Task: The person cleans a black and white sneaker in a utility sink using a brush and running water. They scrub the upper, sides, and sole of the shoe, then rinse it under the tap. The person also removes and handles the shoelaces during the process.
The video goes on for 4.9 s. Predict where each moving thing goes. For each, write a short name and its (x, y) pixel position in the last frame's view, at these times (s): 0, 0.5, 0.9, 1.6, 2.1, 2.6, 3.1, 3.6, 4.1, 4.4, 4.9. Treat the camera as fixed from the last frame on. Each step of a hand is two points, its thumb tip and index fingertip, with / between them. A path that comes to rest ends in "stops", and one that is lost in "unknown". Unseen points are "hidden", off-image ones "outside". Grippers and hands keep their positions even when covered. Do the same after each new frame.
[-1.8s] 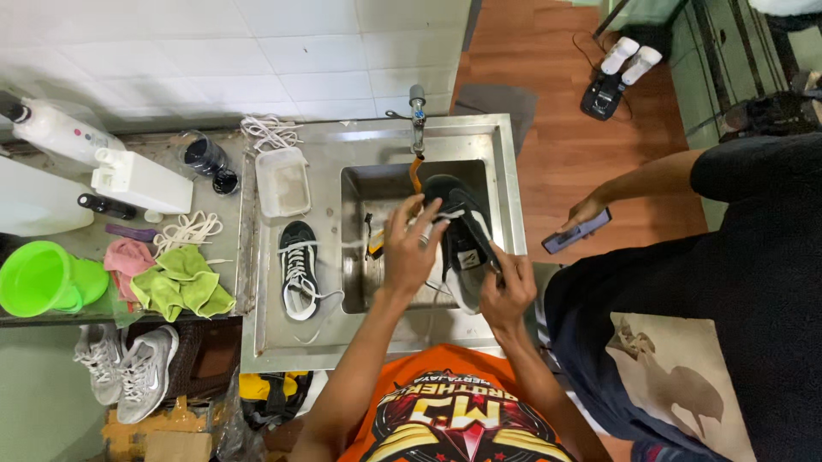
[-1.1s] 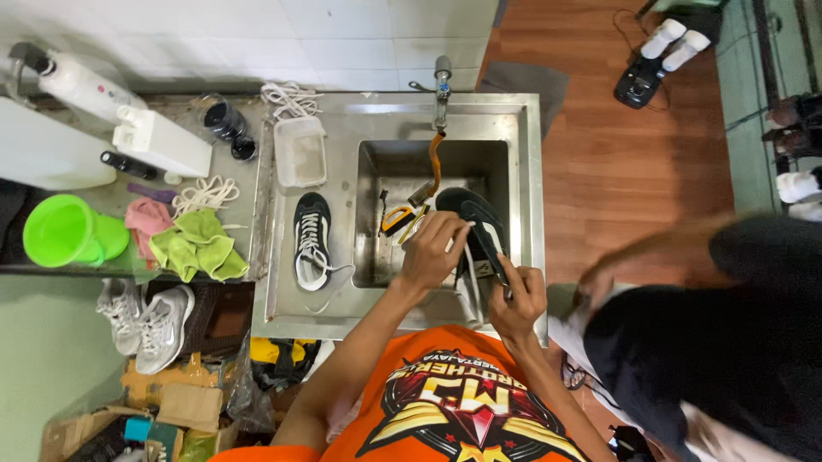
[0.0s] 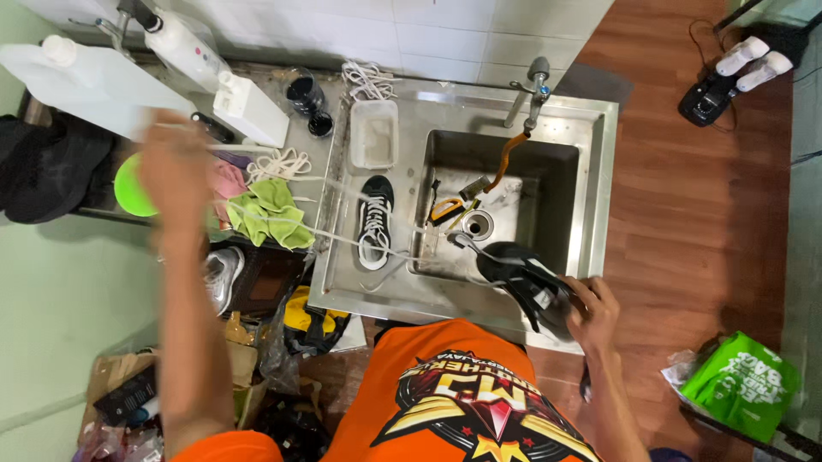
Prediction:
black and white sneaker: (527, 285) (467, 250) (433, 264) (433, 269) (458, 230) (455, 225) (467, 230) (490, 277) (469, 267) (460, 263) (453, 269)
white shoelace: (306, 221) (441, 232) (399, 218) (411, 216) (424, 220) (421, 216) (428, 222) (293, 228) (322, 245) (340, 249) (340, 249)
left hand: (194, 144)/(206, 140) (424, 231)/(439, 220) (389, 205)/(398, 207) (405, 187)/(410, 197) (419, 198)/(421, 201) (422, 206)/(423, 206) (421, 206)/(419, 222) (221, 171)/(226, 187) (344, 237)/(348, 245) (375, 248)/(379, 232) (371, 239)/(372, 228)
right hand: (579, 304)/(561, 278) (519, 255)/(493, 245) (468, 253)/(455, 255) (464, 245)/(448, 248) (493, 225)/(480, 214) (490, 225)/(479, 215) (501, 236)/(492, 221) (511, 268)/(510, 261) (487, 266)/(489, 259) (473, 277)/(479, 264) (466, 282)/(471, 269)

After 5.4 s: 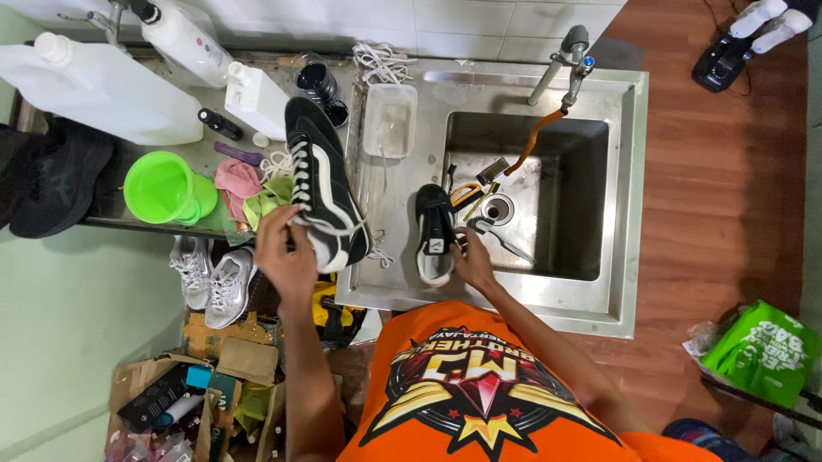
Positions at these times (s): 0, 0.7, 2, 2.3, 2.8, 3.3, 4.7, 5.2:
black and white sneaker: (322, 186) (525, 209) (571, 216) (591, 192) (576, 185) (581, 203) (598, 218) (600, 221)
white shoelace: (303, 184) (516, 204) (557, 216) (578, 194) (554, 190) (558, 206) (568, 216) (555, 207)
left hand: (294, 222)/(296, 205) (495, 232)/(501, 218) (526, 238)/(532, 231) (536, 215)/(542, 211) (527, 211)/(532, 210) (534, 224)/(521, 223) (560, 233)/(551, 245) (491, 181)/(494, 169)
right hand: (451, 246)/(453, 229) (506, 229)/(501, 220) (582, 222)/(554, 220) (604, 205)/(584, 216) (593, 225)/(613, 203) (562, 237)/(565, 219) (572, 238)/(578, 239) (580, 252)/(581, 249)

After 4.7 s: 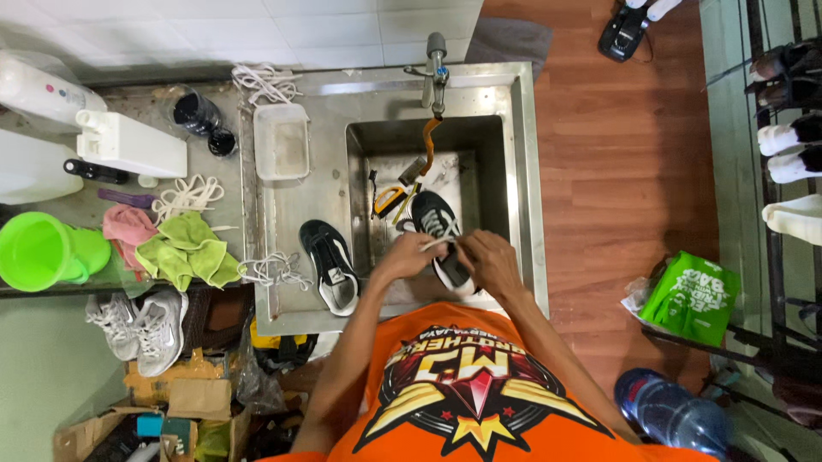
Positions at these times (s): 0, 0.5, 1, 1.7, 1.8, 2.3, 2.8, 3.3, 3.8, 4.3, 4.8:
black and white sneaker: (442, 239) (432, 246) (450, 237) (452, 260) (452, 261) (446, 273) (447, 271) (448, 265) (469, 207) (451, 214) (451, 229)
white shoelace: (438, 230) (421, 224) (437, 228) (456, 250) (456, 252) (455, 265) (460, 260) (439, 251) (470, 206) (454, 212) (450, 224)
left hand: (444, 242)/(442, 253) (370, 200)/(367, 189) (376, 210)/(377, 246) (452, 240)/(456, 249) (455, 244)/(458, 254) (445, 248)/(457, 257) (452, 244)/(460, 254) (405, 209)/(414, 203) (468, 220)/(461, 215) (454, 231)/(454, 241) (388, 243)/(396, 243)
right hand: (453, 247)/(459, 247) (460, 260)/(461, 257) (468, 252)/(465, 247) (470, 262)/(466, 259) (468, 262)/(465, 260) (464, 270)/(463, 265) (464, 272)/(463, 259) (466, 267)/(465, 262) (489, 239)/(487, 237) (483, 240)/(485, 240) (481, 241)/(487, 243)

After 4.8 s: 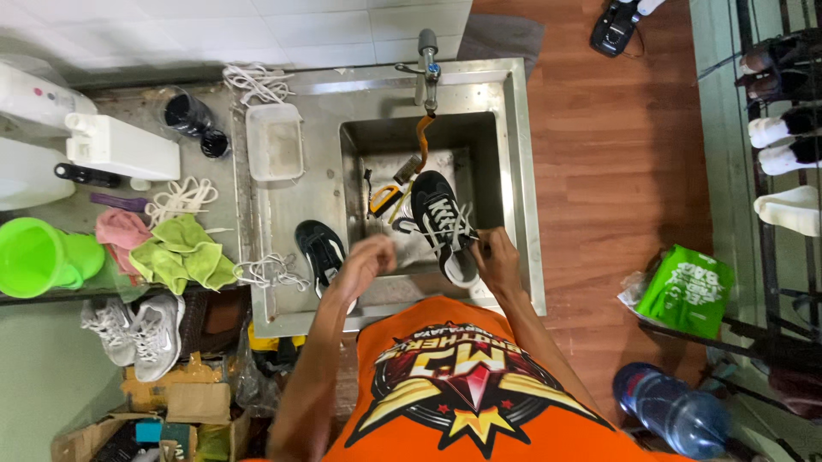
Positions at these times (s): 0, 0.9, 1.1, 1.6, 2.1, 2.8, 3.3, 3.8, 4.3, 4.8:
black and white sneaker: (444, 227) (455, 228) (448, 228) (447, 229) (444, 234) (442, 241) (443, 248) (446, 245) (446, 262) (449, 251)
white shoelace: (443, 222) (450, 221) (446, 217) (440, 221) (433, 226) (426, 231) (434, 240) (437, 229) (450, 269) (449, 240)
left hand: (382, 243)/(390, 244) (433, 249)/(438, 239) (456, 240)/(454, 238) (422, 220)/(421, 221) (398, 212)/(404, 220) (389, 224)/(386, 199) (420, 231)/(424, 237) (457, 256)/(460, 253) (459, 251)/(454, 261) (441, 272)/(432, 280)
right hand: (474, 238)/(481, 239) (482, 244)/(481, 244) (473, 254)/(469, 252) (461, 252)/(462, 243) (468, 255)/(467, 255) (463, 259)/(463, 258) (464, 266)/(466, 263) (469, 265)/(468, 265) (464, 277)/(461, 269) (477, 265)/(474, 259)

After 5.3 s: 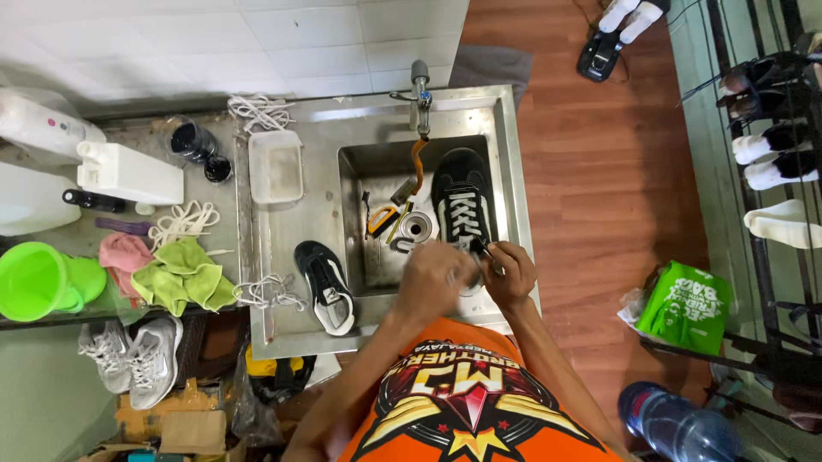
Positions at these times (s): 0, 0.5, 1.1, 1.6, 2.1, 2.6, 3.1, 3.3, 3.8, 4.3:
black and white sneaker: (464, 210) (488, 192) (449, 225) (411, 230) (409, 240) stops
white shoelace: (464, 221) (483, 201) (447, 227) (421, 239) (422, 245) (425, 250) (424, 249) (417, 250) (428, 246) (424, 247)
left hand: (473, 261)/(465, 274) (440, 251)/(459, 255) (426, 226)/(438, 229) (386, 235)/(411, 229) (400, 252)/(411, 257) (402, 244)/(399, 251) (395, 250)/(397, 256) (399, 249)/(403, 253) (394, 252)/(405, 260) (404, 247)/(403, 269)
right hand: (492, 247)/(488, 244) (493, 234)/(493, 233) (446, 265)/(455, 264) (423, 245)/(420, 241) (428, 243)/(426, 243) (427, 241)/(425, 241) (437, 229)/(435, 227) (424, 246)/(419, 240) (453, 225)/(455, 225) (445, 229)/(447, 231)

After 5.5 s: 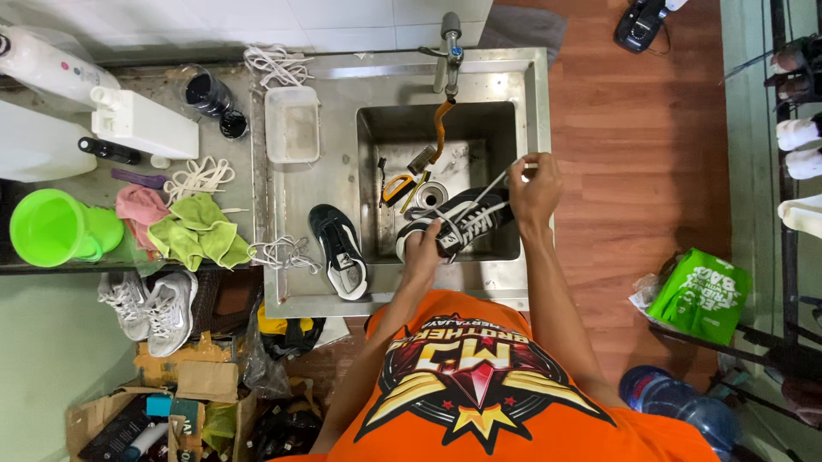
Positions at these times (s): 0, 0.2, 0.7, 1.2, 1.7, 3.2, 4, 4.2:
black and white sneaker: (455, 223) (445, 224) (450, 220) (447, 224) (445, 200) (429, 196) (411, 185) (388, 186)
white shoelace: (478, 213) (465, 219) (450, 218) (457, 222) (459, 201) (444, 210) (456, 208) (448, 207)
left hand: (441, 221)/(442, 232) (429, 221)/(420, 221) (448, 236)/(440, 227) (438, 227)/(427, 226) (462, 235)/(448, 211) (416, 210)/(414, 202) (404, 203)/(398, 191) (382, 198)/(370, 186)
right hand: (522, 162)/(526, 161) (507, 178)/(502, 159) (456, 215)/(458, 216) (485, 182)/(489, 158) (459, 220)/(459, 220) (475, 215)/(476, 239) (547, 230)/(536, 244) (543, 233)/(561, 236)

